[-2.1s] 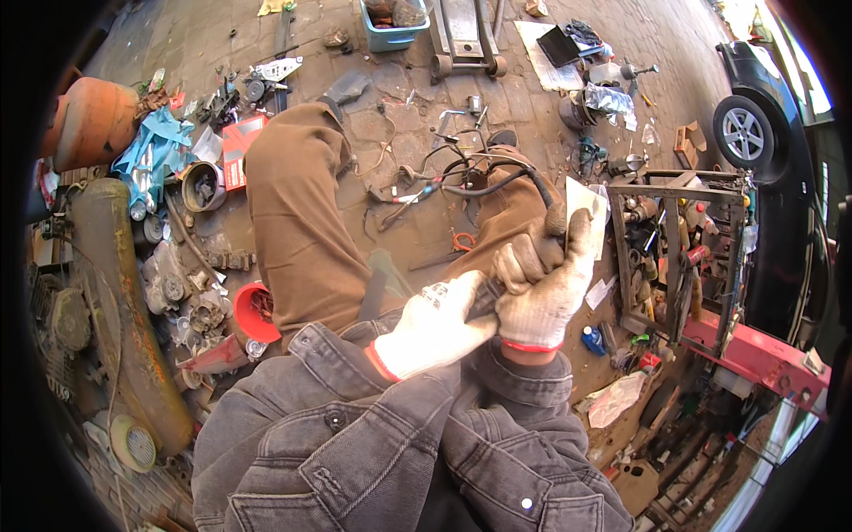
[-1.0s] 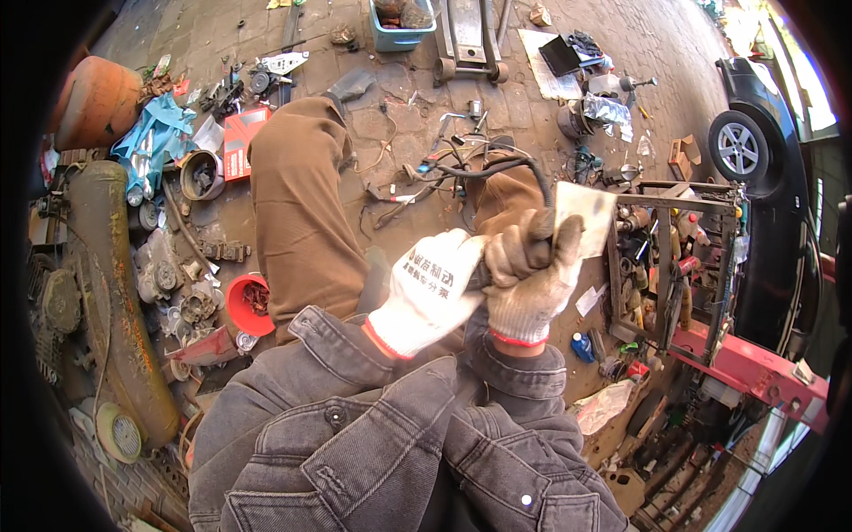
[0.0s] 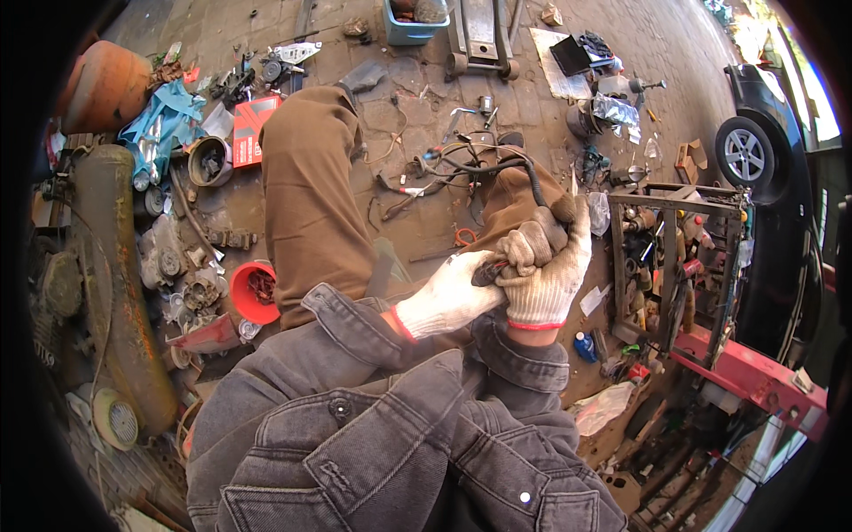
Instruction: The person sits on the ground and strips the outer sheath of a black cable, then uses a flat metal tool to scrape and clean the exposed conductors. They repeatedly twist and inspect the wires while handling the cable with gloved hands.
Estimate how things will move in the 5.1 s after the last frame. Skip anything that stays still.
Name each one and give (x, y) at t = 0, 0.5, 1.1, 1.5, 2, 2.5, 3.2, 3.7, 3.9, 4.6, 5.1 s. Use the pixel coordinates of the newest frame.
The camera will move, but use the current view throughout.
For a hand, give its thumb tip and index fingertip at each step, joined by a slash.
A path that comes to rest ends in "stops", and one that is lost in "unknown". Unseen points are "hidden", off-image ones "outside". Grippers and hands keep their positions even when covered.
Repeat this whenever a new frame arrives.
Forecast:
black wiring harness: (519, 162) (525, 160) (525, 169) (511, 165) (486, 186) (499, 197) (443, 202) (407, 204) (411, 211) (426, 212) (426, 245)
flat metal plate: (574, 186) (584, 194) (589, 220) (571, 197) (520, 199) (562, 229) (407, 154) (436, 175) (441, 178) (447, 166) (449, 175)
left hand: (507, 292)/(515, 270) (500, 268)/(499, 245) (495, 257)/(498, 238) (493, 279)/(493, 250) (515, 292)/(522, 247) (474, 259)/(480, 219) (414, 177)/(404, 167) (405, 157)/(420, 173) (408, 158)/(420, 179) (423, 159)/(441, 185) (425, 233)/(424, 202)
right hand: (586, 199)/(572, 227) (595, 204)/(573, 238) (589, 213)/(558, 227) (588, 208)/(573, 239) (541, 210)/(502, 199) (517, 250)/(505, 243) (424, 220)/(436, 195) (406, 219)/(401, 234) (411, 221)/(403, 239) (413, 231)/(433, 213) (407, 275)/(412, 253)

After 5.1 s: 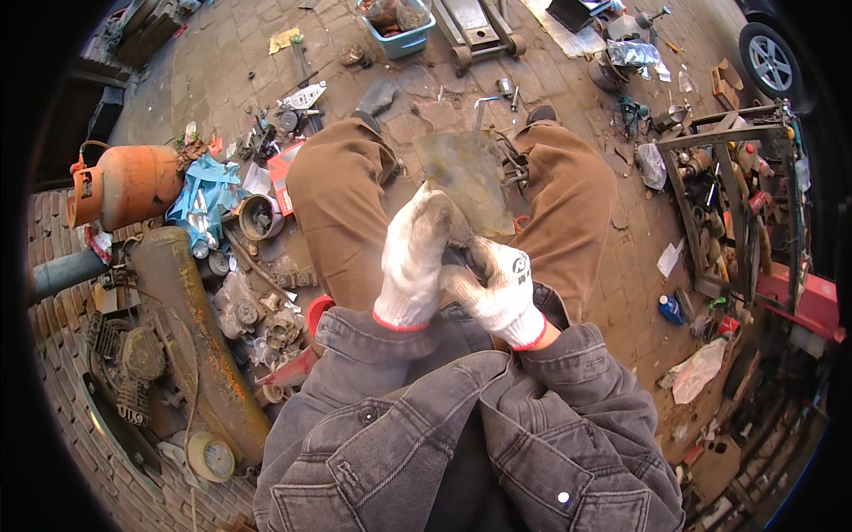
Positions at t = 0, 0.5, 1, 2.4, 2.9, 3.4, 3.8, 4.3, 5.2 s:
black wiring harness: (457, 255) (450, 267) (455, 260) (455, 247) (440, 248) (434, 247) (442, 243) (441, 248) (438, 266)
flat metal plate: (463, 180) (457, 182) (449, 179) (445, 172) (439, 161) (430, 160) (408, 158) (380, 168) (410, 163)
left hand: (454, 243)/(448, 213) (448, 245)/(434, 195) (444, 236)/(430, 196) (401, 178)/(423, 173) (376, 161)/(427, 173) (383, 178)/(418, 182) (348, 191)/(400, 177) (350, 218)/(383, 189) (344, 190)/(379, 180)
right hand: (444, 289)/(442, 267) (442, 293)/(441, 267) (445, 277)/(448, 254) (436, 257)/(460, 247) (428, 271)/(446, 235) (428, 269)/(444, 232) (432, 270)/(451, 221) (422, 268)/(438, 225) (421, 279)/(433, 251)

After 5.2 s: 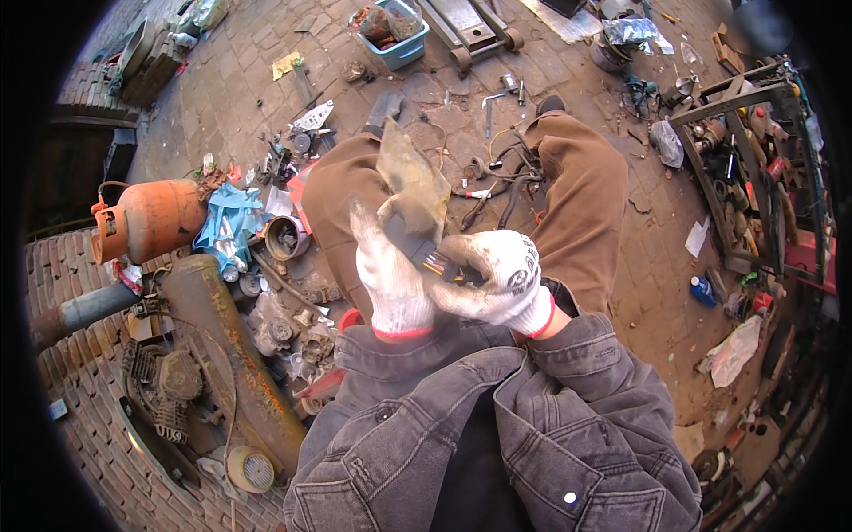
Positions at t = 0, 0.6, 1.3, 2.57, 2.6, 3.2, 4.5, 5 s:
black wiring harness: (450, 270) (456, 228) (467, 277) (441, 232) (442, 232) (439, 232) (438, 244) (439, 250)
flat metal plate: (413, 173) (432, 153) (462, 206) (452, 173) (453, 174) (450, 174) (444, 169) (437, 170)
left hand: (351, 207)/(386, 193) (476, 246)/(462, 209) (512, 287)/(489, 256) (405, 186)/(448, 200) (405, 186)/(449, 202) (403, 195)/(446, 205) (393, 191)/(435, 211) (386, 196)/(432, 207)
right hand: (433, 285)/(442, 257) (478, 241)/(454, 230) (480, 271)/(478, 251) (451, 211)/(440, 229) (452, 209)/(440, 228) (451, 211)/(437, 227) (428, 256)/(438, 248) (422, 260)/(436, 256)

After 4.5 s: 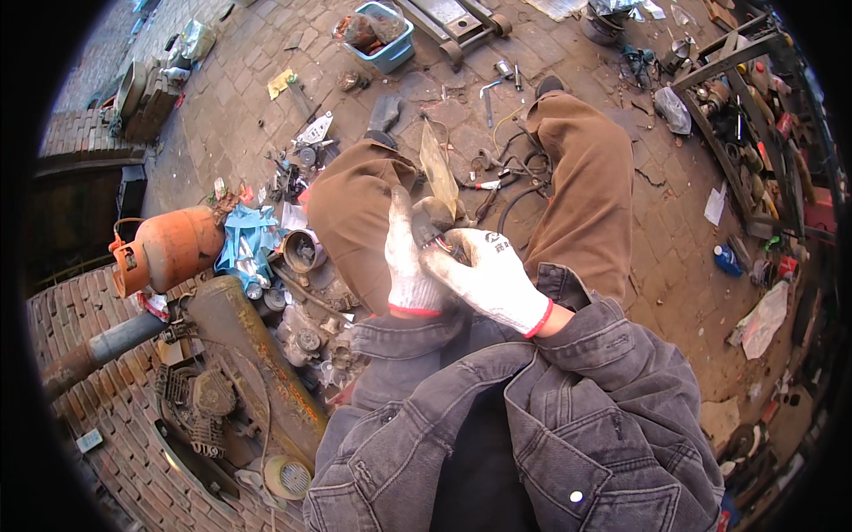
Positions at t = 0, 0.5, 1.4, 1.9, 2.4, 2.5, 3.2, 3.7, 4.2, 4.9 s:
black wiring harness: (441, 243) (442, 249) (438, 247) (438, 250) (425, 248) (425, 248) (438, 248) (442, 240) (425, 271) (438, 287)
flat metal plate: (438, 168) (432, 170) (435, 177) (417, 168) (388, 162) (402, 166) (424, 168) (426, 167) (414, 165) (435, 172)
left hand: (391, 196)/(434, 210) (385, 202)/(433, 207) (397, 198)/(438, 214) (376, 209)/(405, 206) (341, 205)/(390, 198) (353, 205)/(397, 199) (379, 207)/(416, 208) (378, 201)/(419, 211) (316, 236)/(426, 234) (339, 261)/(470, 250)
right hand: (430, 257)/(442, 247) (424, 262)/(440, 256) (424, 264)/(441, 246) (427, 273)/(435, 245) (421, 272)/(420, 236) (418, 271)/(421, 238) (418, 266)/(440, 243) (426, 257)/(438, 239) (432, 284)/(418, 242) (433, 283)/(404, 263)

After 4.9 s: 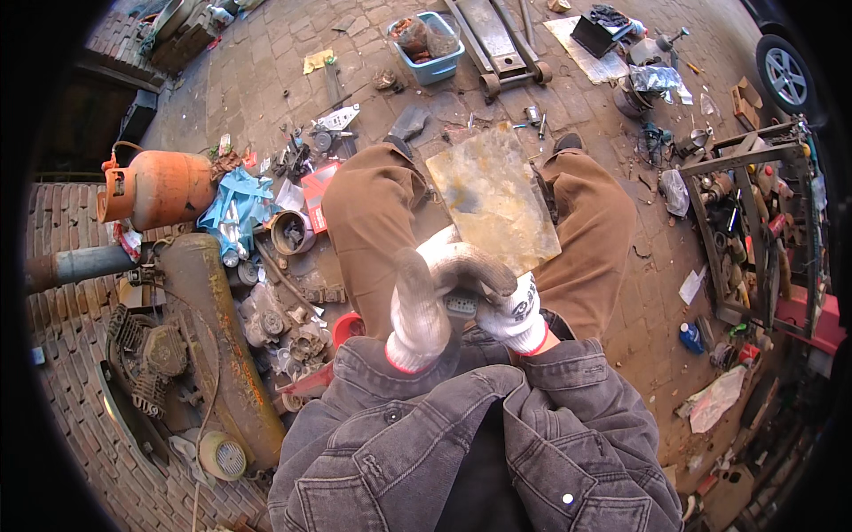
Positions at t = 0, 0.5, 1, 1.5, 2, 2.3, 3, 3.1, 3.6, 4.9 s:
black wiring harness: (463, 303) (455, 271) (509, 233) (455, 263) (456, 258) (457, 261) (470, 232) (447, 256) (460, 254) (451, 82)
flat metal plate: (493, 199) (475, 202) (439, 210) (450, 198) (424, 183) (377, 171) (319, 175) (391, 191) (520, 199) (511, 87)
left hand: (385, 255)/(496, 277) (431, 218)/(460, 231) (420, 222)/(435, 215) (426, 196)/(438, 229) (404, 193)/(427, 211) (352, 184)/(381, 202) (298, 195)/(332, 238) (352, 200)/(381, 250) (436, 213)/(450, 250) (394, 81)/(415, 101)
right hand: (454, 298)/(436, 274) (450, 301)/(451, 294) (442, 283)/(456, 277) (447, 280)/(452, 258) (464, 276)/(464, 250) (477, 281)/(472, 265) (496, 261)/(493, 216) (494, 272)/(479, 224) (540, 230)/(534, 220) (513, 90)/(509, 97)

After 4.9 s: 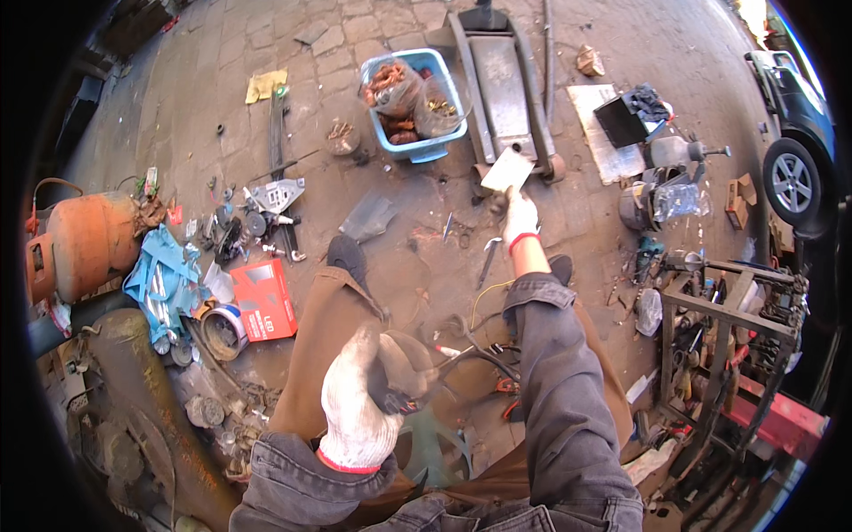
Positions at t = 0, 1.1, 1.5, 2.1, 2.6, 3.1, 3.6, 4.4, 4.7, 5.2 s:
black wiring harness: (459, 359) (536, 501) (521, 522) (513, 529) outside outside outside outside outside outside
flat metal plate: (507, 170) (557, 300) stops
left hand: (355, 331)/(393, 386) (484, 515)/(497, 478) (478, 527)/(484, 512) outside/(498, 524) outside outside outside/(489, 529) outside/(483, 531) outside outside
right hand: (511, 187)/(503, 192) (556, 503)/(533, 496) outside/(515, 519) outside/(508, 520) outside/(509, 531) outside outside outside outside outside

